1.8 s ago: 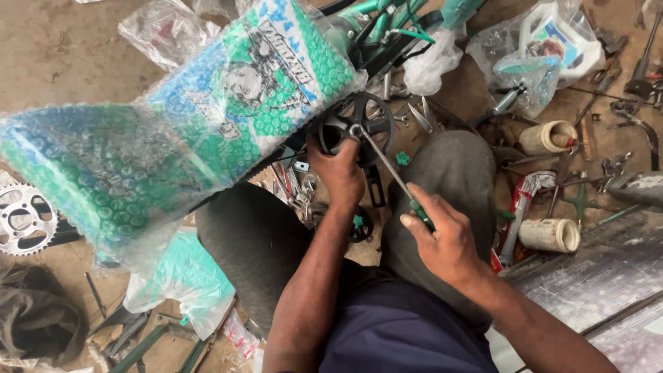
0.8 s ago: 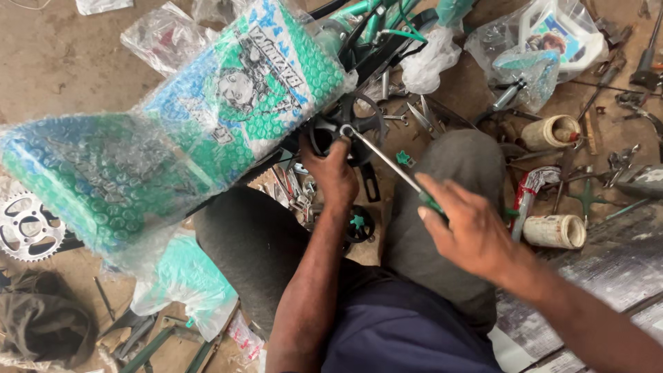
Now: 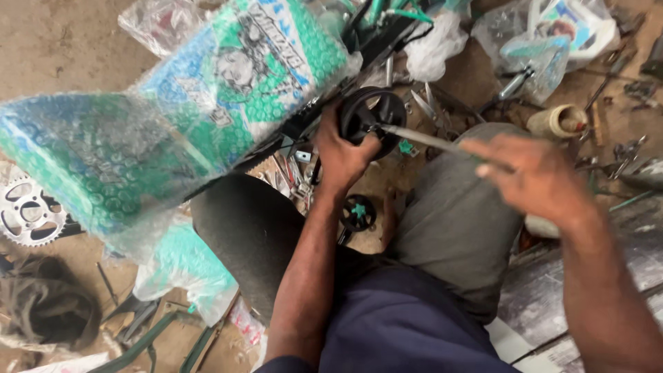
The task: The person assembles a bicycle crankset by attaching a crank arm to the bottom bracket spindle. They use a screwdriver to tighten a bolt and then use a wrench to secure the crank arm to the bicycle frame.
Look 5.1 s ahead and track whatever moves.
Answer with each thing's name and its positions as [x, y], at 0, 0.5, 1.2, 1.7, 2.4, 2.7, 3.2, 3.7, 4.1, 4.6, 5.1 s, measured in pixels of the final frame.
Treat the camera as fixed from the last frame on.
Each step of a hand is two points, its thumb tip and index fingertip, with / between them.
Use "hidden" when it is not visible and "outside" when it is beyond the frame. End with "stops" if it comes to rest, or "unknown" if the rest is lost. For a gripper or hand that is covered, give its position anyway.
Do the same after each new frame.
black training wheel with bracket: [372, 123] [365, 125] [377, 128] [390, 129] [386, 128] [387, 122] [385, 118] stops
teal star-shaped hub cap: [406, 148] [406, 148] [422, 145] [438, 142] [433, 123] [434, 125] [405, 112] [414, 121] [393, 124] [398, 119] [399, 118]
left hand: [371, 133]/[347, 102] [339, 121]/[337, 103] [346, 119]/[351, 110] [362, 118]/[367, 113] [361, 118]/[363, 112] [367, 121]/[364, 116] [378, 146]/[365, 127] [374, 147]/[363, 130] stops
right hand: [472, 176]/[455, 144] [403, 152]/[403, 147] [408, 116]/[412, 109] [452, 155]/[454, 121] [463, 120]/[426, 113] [421, 130]/[438, 121] [406, 127]/[416, 108] [413, 129]/[423, 108] [400, 127]/[406, 117] [392, 129]/[411, 108] [391, 131]/[410, 106]

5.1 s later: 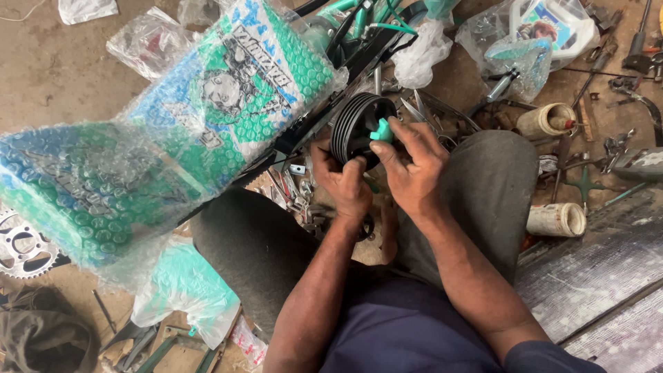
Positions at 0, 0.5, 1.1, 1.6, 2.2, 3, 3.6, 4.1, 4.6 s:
black training wheel with bracket: [365, 130] [365, 132] [365, 129] [364, 129] [363, 130] [371, 134] [387, 144] [388, 150] [377, 133]
teal star-shaped hub cap: [381, 131] [379, 135] [380, 132] [378, 135] [378, 134] [377, 142] [394, 147] [384, 163] [369, 136]
left hand: [355, 159]/[343, 145] [351, 148]/[341, 137] [353, 152]/[344, 126] [353, 154]/[343, 127] [352, 152]/[344, 130] [358, 138]/[351, 127] [385, 137]/[372, 127] [385, 137]/[373, 130] [316, 133]/[298, 121]
right hand: [374, 144]/[390, 119] [369, 147]/[387, 129] [371, 145]/[387, 121] [371, 148]/[386, 123] [367, 148]/[386, 127] [374, 162]/[397, 117] [384, 157]/[391, 110] [385, 161]/[389, 117] [376, 127]/[385, 115]

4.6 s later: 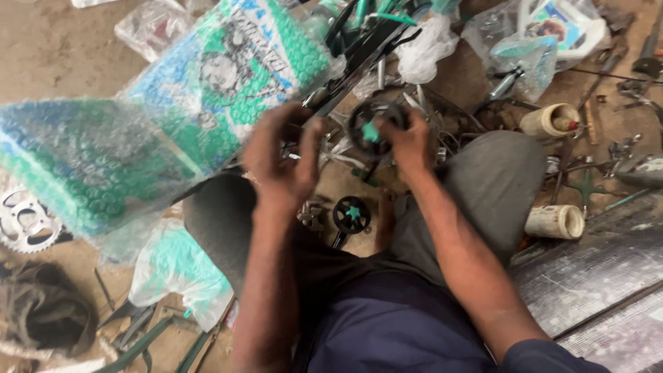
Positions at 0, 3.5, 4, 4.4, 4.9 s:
black training wheel with bracket: [377, 128] hidden [404, 101] stops
bubble-wrapped teal child's bicycle: [212, 97] [211, 93] [219, 104] [230, 111] [235, 116]
small clear plastic wrapper: hidden [331, 155] [331, 155] [322, 154] [398, 117]
left hand: [315, 121]/[299, 108] [283, 146]/[265, 135] [283, 147]/[267, 131] [285, 146]/[277, 140] [286, 147]/[274, 133]

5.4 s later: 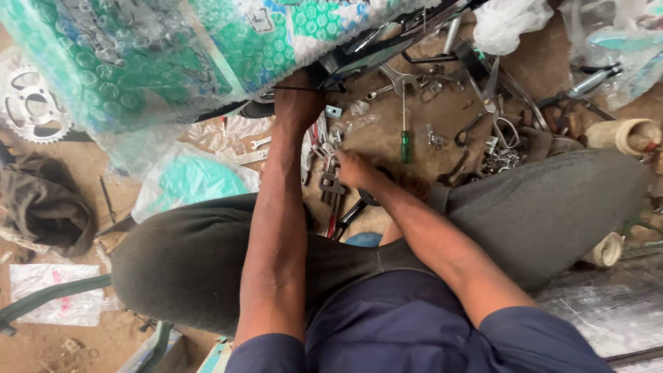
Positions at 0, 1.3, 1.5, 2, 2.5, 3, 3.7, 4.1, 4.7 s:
bubble-wrapped teal child's bicycle: [275, 36] [267, 22] [266, 24] [270, 24] [266, 19] [275, 26] [295, 46] [292, 48] [276, 36]
left hand: [320, 85]/[315, 77] [333, 82]/[318, 72] [330, 92]/[318, 80] [326, 91]/[320, 78] [338, 106]/[315, 71] [338, 105]/[320, 68] [328, 97]/[326, 84] [328, 93]/[325, 79] [320, 82]/[317, 74]
right hand: [344, 168]/[335, 141] [362, 100]/[359, 95] [358, 102]/[356, 97] [330, 122]/[335, 105] [355, 103]/[355, 97] [344, 103]/[348, 91] [346, 99]/[343, 91] [345, 91]/[347, 85] [350, 181]/[340, 177]

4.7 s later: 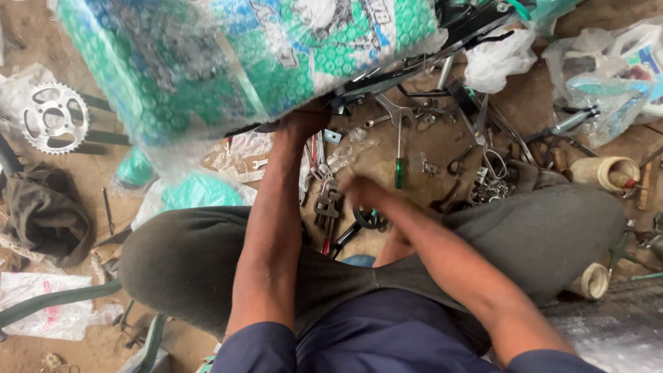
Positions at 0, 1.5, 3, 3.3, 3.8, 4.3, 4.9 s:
black training wheel with teal cap and bracket: [370, 213] [357, 187] [348, 181] [354, 170] [353, 159] stops
bubble-wrapped teal child's bicycle: [290, 57] [295, 50] [295, 49] [299, 48] [304, 57] [304, 54] [300, 51]
left hand: [329, 102]/[326, 95] [335, 99]/[330, 91] [356, 104]/[334, 85] [351, 108]/[331, 88] [346, 108]/[336, 93] [342, 108]/[334, 95] [350, 110]/[333, 99]
right hand: [351, 197]/[342, 193] [349, 156]/[358, 156] [348, 142]/[351, 149] [353, 131]/[358, 139] [350, 121]/[357, 120] [352, 120]/[357, 116] [357, 115]/[362, 111]

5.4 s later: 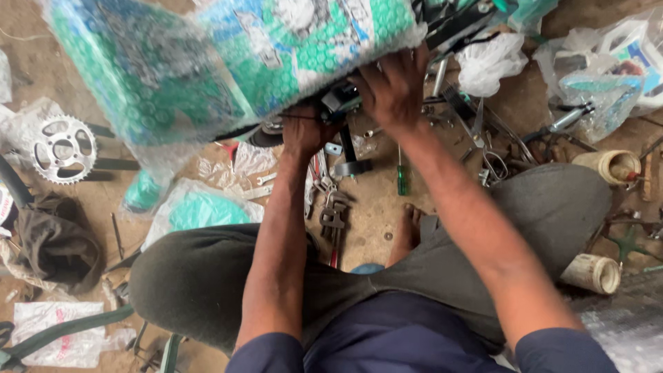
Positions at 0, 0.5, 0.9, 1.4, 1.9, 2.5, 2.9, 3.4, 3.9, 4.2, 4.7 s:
bubble-wrapped teal child's bicycle: [280, 60] [269, 50] [279, 51] [284, 56] [282, 48] [277, 53] [283, 52] stops
left hand: [345, 121]/[326, 102] [343, 115]/[327, 97] [338, 113]/[328, 106] [335, 117]/[328, 106] [330, 119]/[324, 104] [328, 120]/[322, 112] [333, 121]/[326, 105] [329, 117]/[320, 102] [336, 123]/[325, 102] [337, 121]/[325, 104] [339, 117]/[322, 98]
right hand: [346, 79]/[358, 64] [329, 94]/[338, 71] [311, 98]/[320, 101] [295, 109]/[312, 112] [297, 101]/[308, 111] [295, 94]/[304, 115] [292, 98]/[301, 115] [292, 104]/[303, 116] [298, 111]/[309, 121] [302, 102]/[311, 119] [303, 97]/[311, 118]

